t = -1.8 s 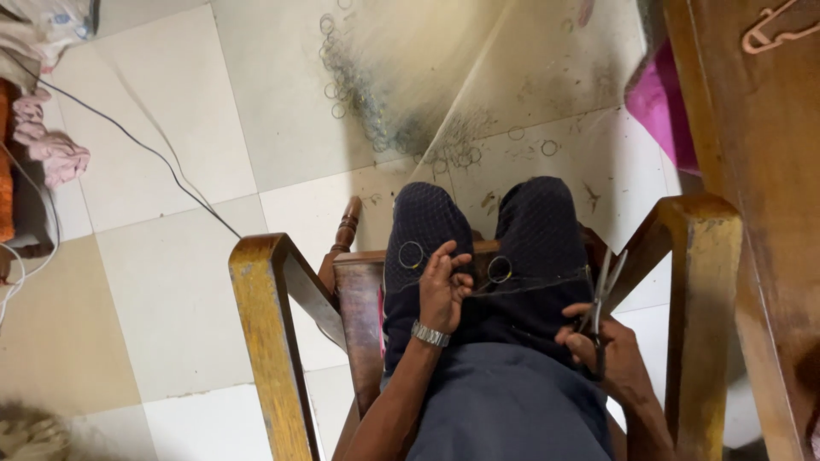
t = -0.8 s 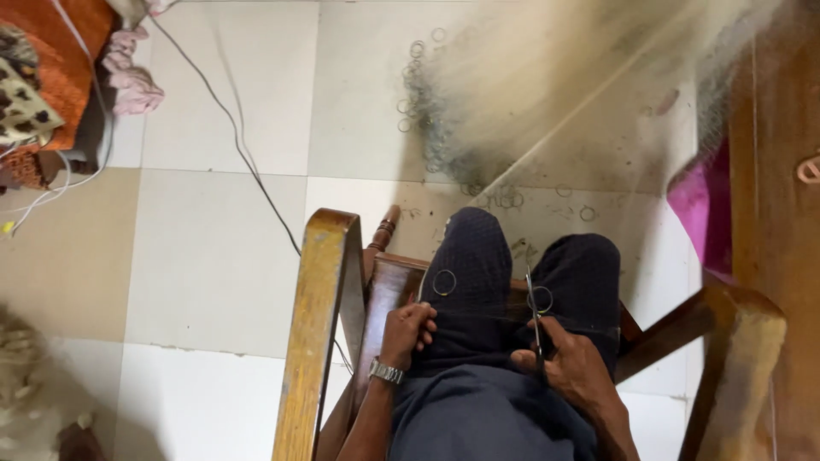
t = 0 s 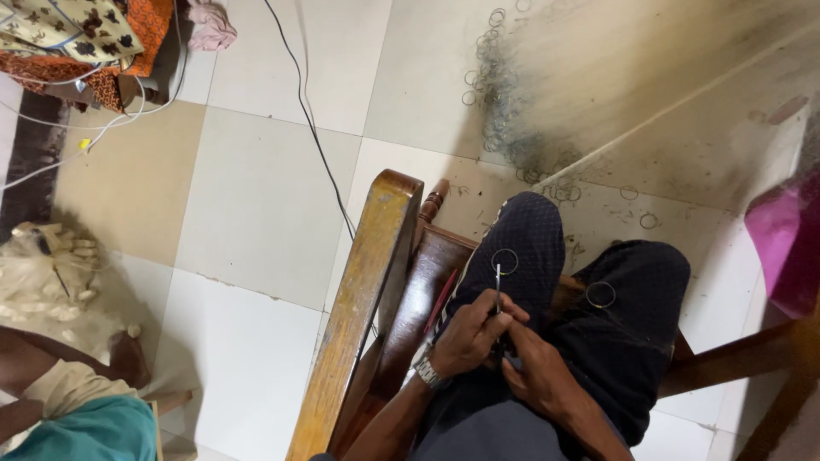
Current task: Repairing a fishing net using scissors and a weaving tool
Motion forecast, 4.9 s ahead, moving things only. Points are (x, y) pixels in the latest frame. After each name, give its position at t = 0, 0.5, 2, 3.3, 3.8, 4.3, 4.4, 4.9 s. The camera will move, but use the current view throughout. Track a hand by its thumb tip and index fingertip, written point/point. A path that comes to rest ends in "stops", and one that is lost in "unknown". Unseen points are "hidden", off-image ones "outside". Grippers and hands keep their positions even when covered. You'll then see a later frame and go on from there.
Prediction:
black-handled scissors: (498, 305) (422, 272) (433, 277) (439, 300) stops
pink netting needle: (442, 302) (442, 303) (519, 324) (651, 348) (652, 370) (632, 359) (659, 394) (656, 398)
fishing net with metal rings: (602, 90) (602, 90) (602, 90) (602, 90) (602, 90) (602, 90) (602, 90) (597, 107)
left hand: (510, 313)/(512, 311) (428, 295)/(415, 281) (434, 295)/(429, 278) unknown
right hand: (505, 362)/(497, 316) (443, 278)/(442, 279) (571, 324)/(580, 326) (670, 356)/(661, 347) (682, 388)/(680, 381) (654, 375)/(645, 362) (690, 380)/(670, 374) (713, 389)/(678, 375)

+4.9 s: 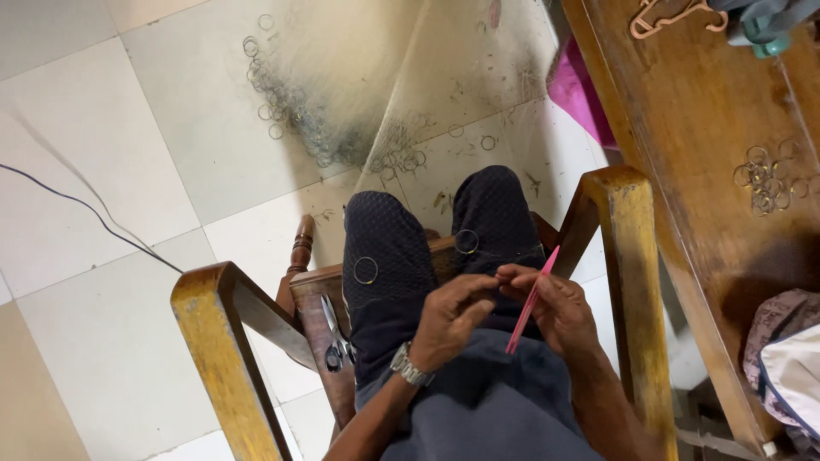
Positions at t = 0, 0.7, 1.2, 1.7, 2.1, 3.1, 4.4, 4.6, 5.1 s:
pink netting needle: (532, 300) (501, 292) (552, 286) (564, 283) (515, 233) (472, 208) (422, 213) (399, 217) (367, 251)
left hand: (493, 302)/(496, 279) (444, 299)/(449, 302) (424, 296)/(429, 302) (413, 293)/(417, 297) (430, 223)/(430, 226) (440, 223)/(441, 226) (434, 224)/(435, 225) (431, 228)/(428, 229) (434, 215)/(432, 220)
right hand: (540, 278)/(514, 283) (501, 271)/(489, 286) (552, 278)/(533, 276) (566, 279)/(547, 270) (517, 241)/(504, 237) (485, 206)/(474, 202) (428, 206)/(428, 207) (406, 207)/(401, 206) (368, 245)/(371, 244)

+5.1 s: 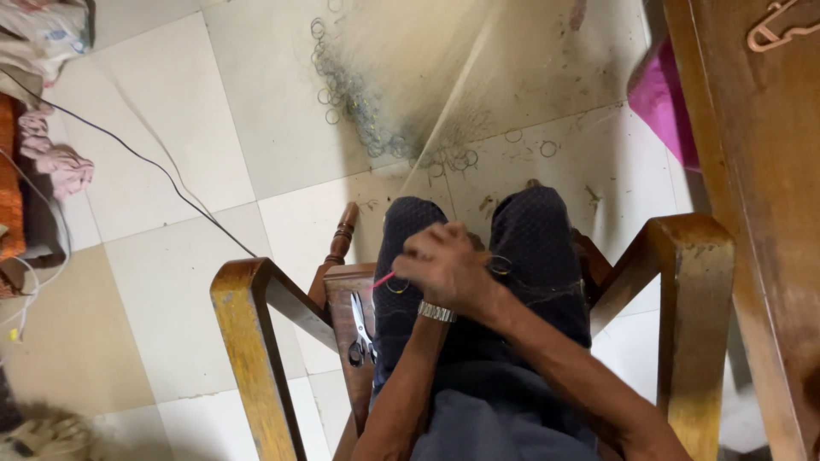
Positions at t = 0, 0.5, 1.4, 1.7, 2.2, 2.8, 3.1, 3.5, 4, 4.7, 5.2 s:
pink netting needle: (391, 275) (413, 360) (412, 386) (402, 388) (407, 373) (405, 371) (402, 371) (404, 369) (484, 227) (476, 236) (461, 231)
fishing net with metal rings: (433, 79) (444, 81) (426, 85) (420, 86) (417, 86) (416, 87) (412, 87) stops
left hand: (471, 236)/(468, 241) (463, 246)/(457, 255) (463, 242)/(456, 253) (464, 243)/(455, 254) (461, 239)/(453, 249) (460, 238)/(443, 238) stops
right hand: (392, 271)/(396, 269) (435, 344)/(423, 344) (422, 375)/(421, 374) (412, 380)/(410, 376) (420, 368)/(417, 365) (418, 365)/(416, 362) (414, 365)/(413, 361) (416, 364)/(414, 360) (501, 230)/(495, 227) (491, 245)/(484, 238) (475, 242)/(468, 223)

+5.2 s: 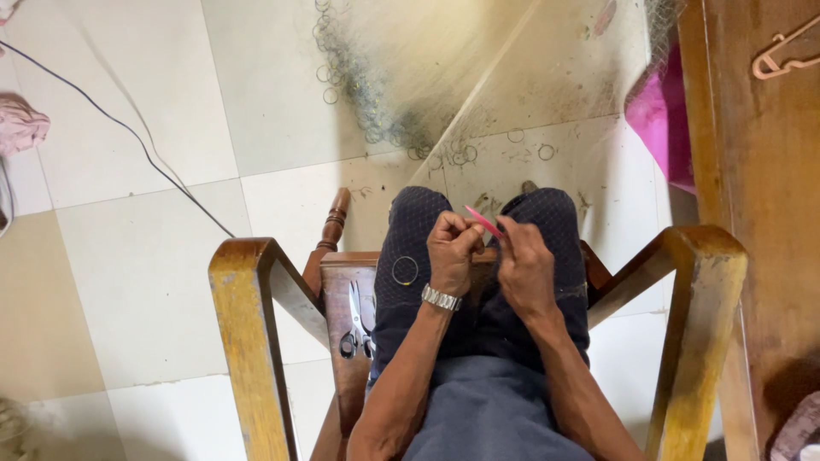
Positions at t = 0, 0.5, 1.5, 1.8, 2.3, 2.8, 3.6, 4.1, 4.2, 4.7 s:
pink netting needle: (488, 225) (467, 202) (530, 205) (514, 232) (475, 308) (447, 393) (421, 388) (418, 385) (416, 386) (408, 384)
right hand: (501, 237)/(497, 218) (469, 201)/(465, 201) (519, 208)/(511, 218) (505, 241)/(498, 244) (476, 320)/(466, 322) (463, 376)/(449, 378) (435, 361)/(417, 371) (439, 357)/(417, 368) (436, 357)/(414, 369) (428, 357)/(407, 367)

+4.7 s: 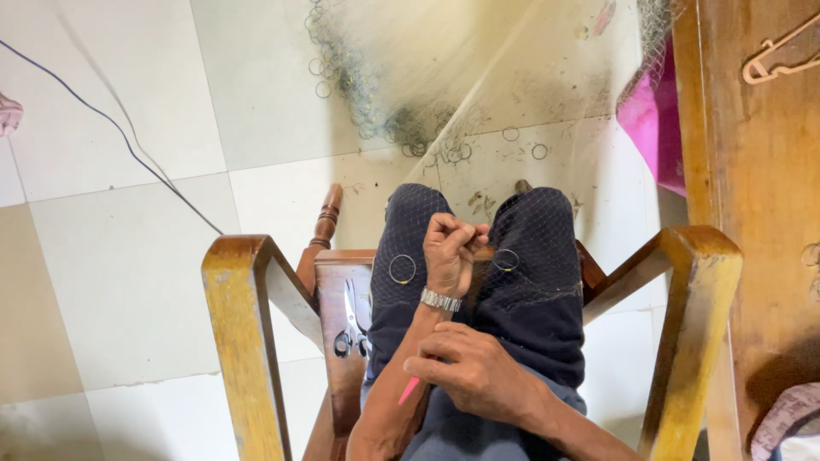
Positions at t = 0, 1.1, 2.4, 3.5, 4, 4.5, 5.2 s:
pink netting needle: (413, 384) (547, 309) (540, 294) (501, 233) (419, 323) (409, 343) (402, 341)
left hand: (472, 228)/(456, 229) (487, 224)/(468, 215) (488, 227)/(471, 225) (484, 250)/(477, 239) (480, 256)/(486, 239) (485, 245)/(484, 229) (485, 240)/(482, 232)
right hand: (432, 356)/(410, 366) (544, 315)/(534, 304) (537, 303)/(531, 291) (492, 236)/(490, 237) (428, 323)/(420, 313) (414, 331)/(400, 331) (412, 345)/(397, 336)

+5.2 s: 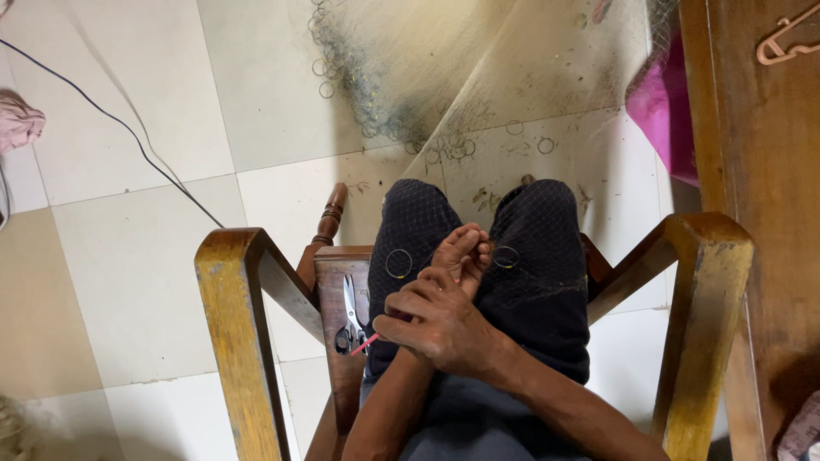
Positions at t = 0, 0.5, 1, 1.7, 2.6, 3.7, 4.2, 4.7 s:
pink netting needle: (381, 333) (384, 332) (381, 343) (377, 346) (375, 348) (529, 212) (512, 215) (406, 320)
fishing net with metal rings: (441, 68) (441, 69) (440, 71) (436, 69) (434, 69) (424, 67) stops
right hand: (389, 337)/(376, 329) (374, 333)/(368, 335) (363, 345)/(357, 355) (361, 343)/(358, 355) (356, 349)/(346, 353) (519, 211)/(507, 214) (497, 216)/(488, 221) (415, 312)/(400, 312)

